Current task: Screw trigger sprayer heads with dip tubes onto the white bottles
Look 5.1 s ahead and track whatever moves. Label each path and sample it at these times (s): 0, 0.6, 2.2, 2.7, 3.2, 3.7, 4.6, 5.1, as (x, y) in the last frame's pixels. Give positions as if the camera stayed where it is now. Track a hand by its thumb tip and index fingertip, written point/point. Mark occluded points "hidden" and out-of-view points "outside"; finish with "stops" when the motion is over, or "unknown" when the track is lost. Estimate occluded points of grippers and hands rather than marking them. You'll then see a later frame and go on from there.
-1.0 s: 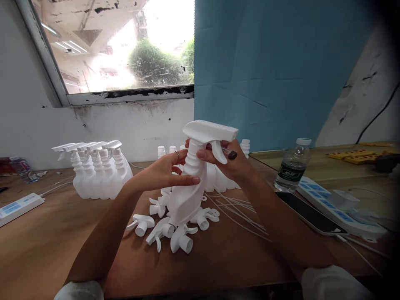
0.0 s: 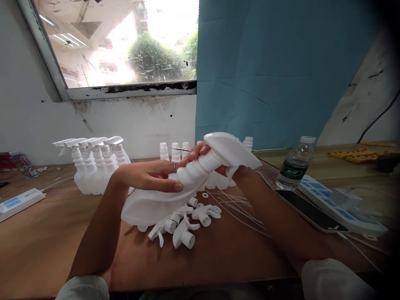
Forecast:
white plastic bottle: (159, 200) (163, 213) (156, 171) (156, 159) stops
white trigger sprayer head: (247, 137) (269, 127) (241, 148) (213, 172) (198, 168) (179, 159) (178, 161) (182, 162)
small clear-handled screwdriver: (205, 140) (213, 147) (262, 159) (232, 172) (221, 170) (232, 143) (209, 166) (216, 168)
thin white dip tube: hidden (222, 157) (248, 188) hidden hidden hidden hidden hidden
left hand: (182, 191)/(185, 192) (181, 203)/(183, 202) (163, 161)/(154, 156) (161, 150)/(153, 147) (197, 156)/(198, 152) (185, 144)/(184, 152) (187, 150)/(181, 154) (192, 149)/(184, 158)

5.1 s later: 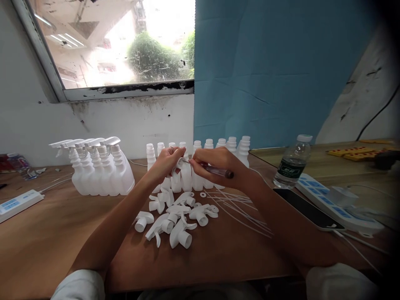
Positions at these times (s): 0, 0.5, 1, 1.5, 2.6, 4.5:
white trigger sprayer head: (179, 163) (179, 165) (173, 161) (164, 181) (141, 201) (144, 205)
small clear-handled screwdriver: (211, 168) (216, 155) (208, 166) (214, 168) (217, 187) hidden
left hand: (189, 149)/(181, 158) (190, 150)/(183, 160) (185, 148)/(184, 157) (169, 175)/(166, 175) (148, 190)/(143, 194) (141, 179)/(139, 185)
right hand: (193, 163)/(204, 170) (193, 153)/(207, 162) (187, 165)/(181, 163) (198, 176)/(200, 183) (205, 187)/(207, 200) unknown

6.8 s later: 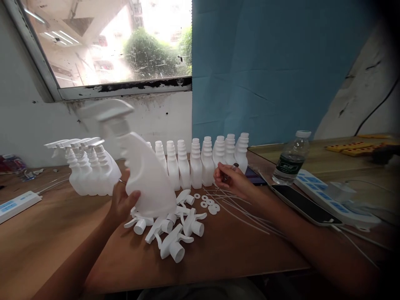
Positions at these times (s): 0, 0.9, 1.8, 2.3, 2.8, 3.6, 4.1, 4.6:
small clear-handled screwdriver: (229, 169) hidden hidden hidden hidden (266, 149) (236, 179) (207, 208)
white plastic bottle: (148, 179) (189, 242) (170, 259) (128, 164) (133, 168) (140, 169) stops
white trigger sprayer head: (110, 114) (216, 172) (247, 142) (260, 130) (251, 138) (238, 141) (216, 169) (190, 202)
thin white dip tube: hidden hidden hidden (237, 184) (261, 195) (276, 199) hidden hidden
left hand: (140, 186)/(138, 174) (182, 233)/(197, 226) (162, 221)/(171, 228) (118, 168)/(117, 159) (135, 172)/(127, 165) (144, 174)/(137, 168) (139, 173)/(134, 168) (181, 209)/(184, 192)
right hand: (219, 164)/(219, 178) (222, 185)/(212, 178) unknown

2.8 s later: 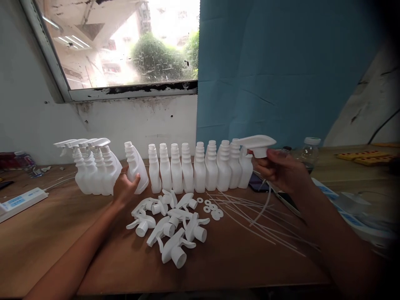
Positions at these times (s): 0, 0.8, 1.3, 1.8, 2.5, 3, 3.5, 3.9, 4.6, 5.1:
small clear-handled screwdriver: hidden (273, 156) (241, 185) (210, 213) (250, 221) (248, 198) (252, 205) (254, 200) (222, 213) (218, 229)
white trigger sprayer head: (257, 143) (244, 146) (218, 176) (192, 207) (181, 211) (181, 214) (180, 205) (179, 203) (183, 211) (181, 210)
thin white dip tube: (266, 203) (282, 207) hidden hidden (229, 225) hidden hidden hidden hidden hidden
bunch of thin white dip tubes: (256, 214) (256, 214) (256, 214) (256, 214) (256, 214) (244, 210) (241, 205) (241, 202) (265, 215) (265, 215)
left hand: (138, 173)/(130, 166) (147, 175)/(140, 169) (143, 175)/(138, 169) (183, 213)/(187, 196) (178, 216)/(181, 205) (179, 219)/(183, 210) (179, 211)/(180, 203) (180, 210)/(179, 200) (183, 217)/(186, 205) (177, 214)/(186, 205)
right hand: (264, 150)/(267, 161) (251, 155)/(251, 160) unknown

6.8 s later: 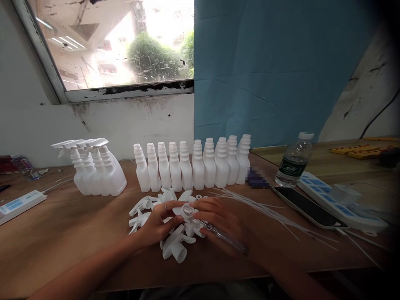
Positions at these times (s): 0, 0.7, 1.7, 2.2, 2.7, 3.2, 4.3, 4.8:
small clear-handled screwdriver: (220, 234) (226, 210) (223, 209) (214, 216) (214, 212) (216, 213) (217, 214) (220, 211)
white trigger sprayer head: (184, 212) (168, 195) (170, 197) stops
white plastic bottle: (114, 172) (114, 172) (114, 172) (114, 171) (114, 171) (115, 171) (117, 168) (115, 161)
white trigger sprayer head: (100, 142) (100, 142) (100, 142) (100, 143) (100, 142) (102, 142) (112, 141) (112, 132)
left hand: (183, 216)/(187, 207) (166, 198)/(169, 190) (143, 177)/(143, 176) (117, 169)/(109, 163) (114, 171)/(104, 166) (116, 171)/(104, 168) (122, 171)/(114, 165) (120, 165)/(108, 156)
right hand: (204, 229)/(194, 221) (212, 203)/(206, 199) (209, 203)/(214, 214) (206, 215)/(199, 211) (206, 211)/(204, 214) (206, 211)/(204, 215) (206, 211)/(204, 215) (207, 208)/(200, 202)

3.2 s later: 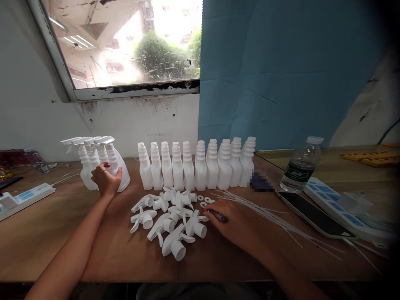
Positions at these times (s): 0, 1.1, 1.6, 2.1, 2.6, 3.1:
small clear-handled screwdriver: (216, 214) (217, 215) (220, 212) (211, 151) (208, 150) (205, 153)
white plastic bottle: (118, 168) (121, 166) (119, 159) (172, 181) (173, 197) (173, 206)
white trigger sprayer head: (107, 140) (117, 139) (117, 130) (188, 122) (189, 134) (190, 139)
left hand: (120, 168)/(108, 165) (125, 169)/(117, 162) (124, 163)/(113, 153) (170, 181)/(167, 162) (170, 191)/(169, 174) (167, 197)/(174, 184)
right hand: (206, 211)/(204, 215) (206, 211)/(204, 215) (207, 208)/(200, 203) (194, 158)/(194, 147) (189, 150)/(187, 145) (185, 158)/(182, 153)

